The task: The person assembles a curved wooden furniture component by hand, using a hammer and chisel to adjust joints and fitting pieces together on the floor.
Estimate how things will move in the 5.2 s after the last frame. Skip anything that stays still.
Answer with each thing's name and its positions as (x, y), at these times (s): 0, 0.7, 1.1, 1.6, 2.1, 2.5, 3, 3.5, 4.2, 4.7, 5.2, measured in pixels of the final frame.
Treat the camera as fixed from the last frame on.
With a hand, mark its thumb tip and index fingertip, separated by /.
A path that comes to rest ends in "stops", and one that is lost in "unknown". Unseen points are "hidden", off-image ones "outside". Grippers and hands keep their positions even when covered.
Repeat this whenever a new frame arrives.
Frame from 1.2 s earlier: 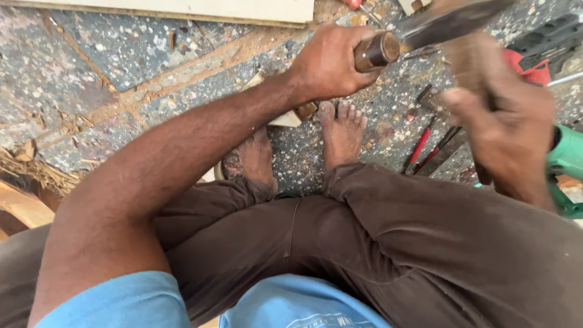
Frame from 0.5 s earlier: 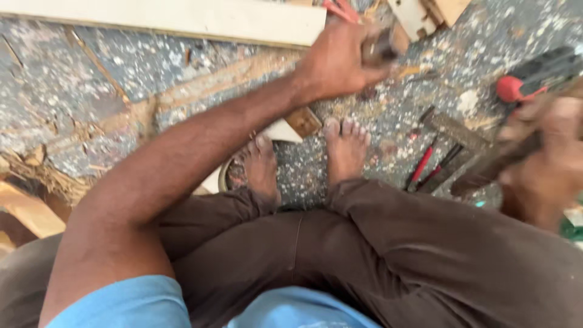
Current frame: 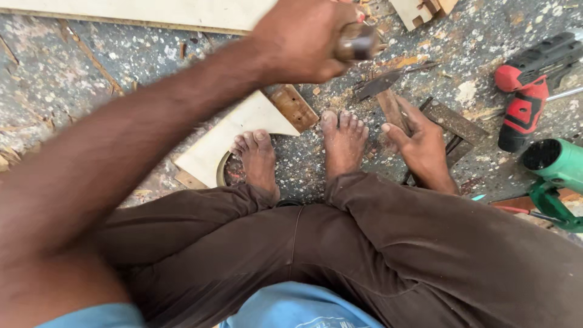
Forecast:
wooden-handled chisel: (337, 44) (176, 141) (156, 106) (146, 95) (146, 98) (147, 95) (149, 100) (178, 126) (180, 127) (187, 129) (204, 126)
curved cream wooden furniture piece: (239, 132) (238, 116) (223, 86) (220, 76) (225, 78) (225, 79) (225, 82) (238, 113) (235, 113) (232, 105) (245, 107)
left hand: (334, 58)/(342, 37) (223, 156)/(207, 121) (198, 109)/(173, 94) (187, 80)/(179, 82) (200, 92)/(180, 88) (207, 92)/(180, 85) (205, 94)/(181, 92) (227, 137)/(217, 107) (225, 142)/(220, 99) (234, 136)/(216, 106) (238, 131)/(227, 111)
right hand: (386, 126)/(401, 91) (305, 101)/(305, 71) (312, 91)/(316, 74) (320, 82)/(309, 63) (315, 94)/(308, 86) (318, 112)/(307, 94) (319, 91)/(309, 65) (320, 109)/(305, 78) (320, 125)/(307, 108) (312, 109)/(302, 89) (308, 108)/(300, 90)

